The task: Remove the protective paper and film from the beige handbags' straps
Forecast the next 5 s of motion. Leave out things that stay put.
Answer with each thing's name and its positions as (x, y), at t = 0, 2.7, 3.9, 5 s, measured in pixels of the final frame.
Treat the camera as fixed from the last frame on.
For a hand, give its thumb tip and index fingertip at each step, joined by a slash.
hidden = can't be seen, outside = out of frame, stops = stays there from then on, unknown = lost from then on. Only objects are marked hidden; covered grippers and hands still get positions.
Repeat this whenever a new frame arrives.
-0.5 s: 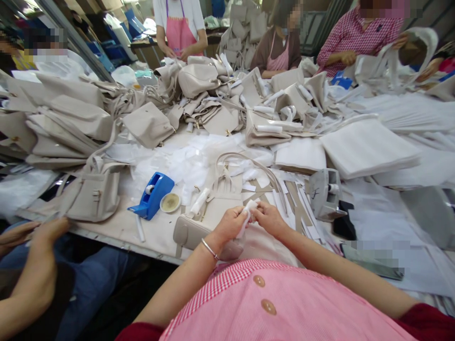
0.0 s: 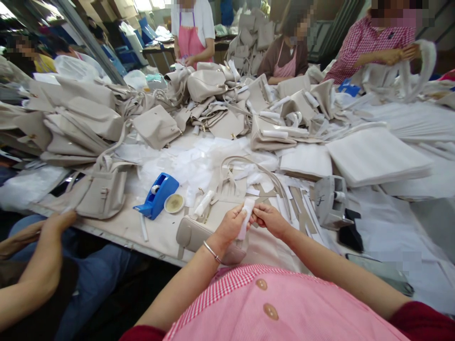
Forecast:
white protective paper sleeve: (246, 216) (257, 220) (253, 214) (246, 217)
left hand: (249, 211)/(253, 211) (249, 232)/(247, 235) (248, 227)/(249, 231) (246, 210)/(247, 212)
right hand: (252, 209)/(253, 216) (322, 228)/(327, 237) (252, 228)/(253, 227) (277, 181)/(278, 183)

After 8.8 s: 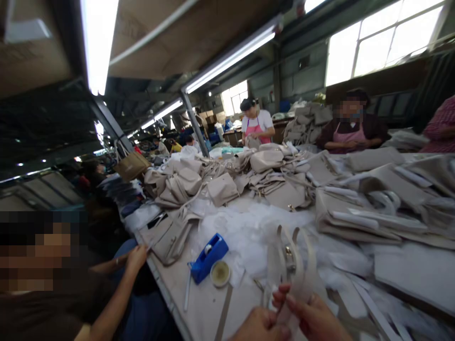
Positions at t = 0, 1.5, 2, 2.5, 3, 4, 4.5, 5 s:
beige handbag with straps: (290, 284) (298, 318) (299, 304) (298, 299) (287, 327) outside (289, 319) (283, 320)
translucent film strip: hidden hidden hidden (260, 211) (265, 283) (257, 329) (267, 312) (258, 310)
left hand: (293, 333)/outside (255, 252)/(255, 262) (252, 229)/(249, 217) (239, 203)/(238, 211) (264, 287)/(267, 291) outside (246, 249)/(243, 248) (237, 253)/(237, 257)
right hand: (292, 294)/(284, 288) (314, 282)/(314, 281) (316, 283)/(314, 282) (313, 273)/(308, 274) (280, 285)/(274, 288) outside (285, 318)/(280, 318) (277, 302)/(272, 302)

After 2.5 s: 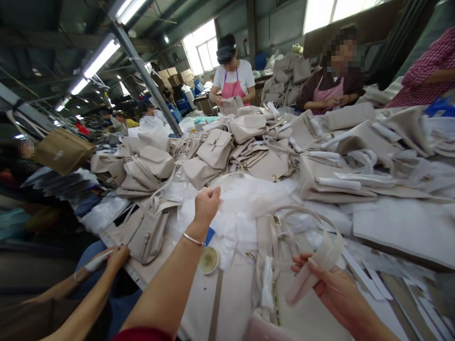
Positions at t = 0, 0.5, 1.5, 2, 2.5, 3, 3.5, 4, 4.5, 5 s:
beige handbag with straps: (295, 289) outside outside (291, 325) (288, 340) outside outside outside outside outside
translucent film strip: (245, 194) (260, 290) outside (264, 320) (256, 330) (272, 325) outside outside outside outside
left hand: (218, 188)/(218, 198) (259, 292)/(263, 293) outside (232, 233)/(228, 232) (222, 255)/(223, 257) outside outside outside unknown
right hand: (311, 259)/(302, 257) (282, 299)/(273, 298) outside (289, 328)/(280, 321) (280, 320)/(271, 312) outside outside outside outside outside

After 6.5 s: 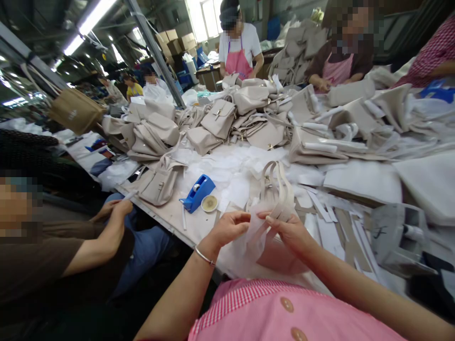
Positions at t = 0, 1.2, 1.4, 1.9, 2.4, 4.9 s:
translucent film strip: (256, 232) (245, 244) (244, 239) (243, 241) (239, 245) (292, 246)
left hand: (253, 223)/(255, 220) (245, 219)/(246, 206) (240, 212)/(239, 211) (257, 216)/(259, 223) (248, 217)/(245, 222) (277, 228)/(274, 230)
right hand: (267, 218)/(261, 216) (267, 223)/(260, 221) (267, 222)/(261, 220) (260, 225)/(255, 226) (284, 190)/(279, 194) (270, 211)/(271, 221)

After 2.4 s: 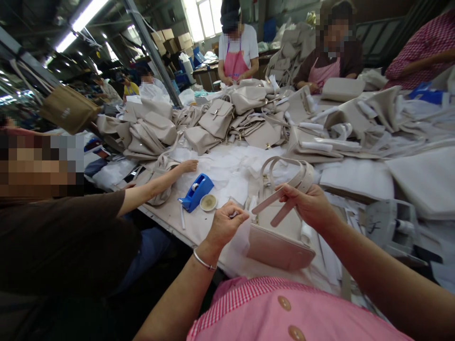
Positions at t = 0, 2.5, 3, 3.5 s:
beige handbag with straps: (279, 225) (281, 224) (280, 233) (286, 230)
translucent film strip: (240, 242) (292, 241) (269, 256) (277, 254)
left hand: (248, 214)/(245, 219) (277, 223)/(274, 226) (247, 220)/(252, 221) (257, 225)/(255, 232)
right hand: (284, 186)/(279, 190) (270, 207)/(271, 217) (281, 196)/(278, 200) (294, 186)/(287, 187)

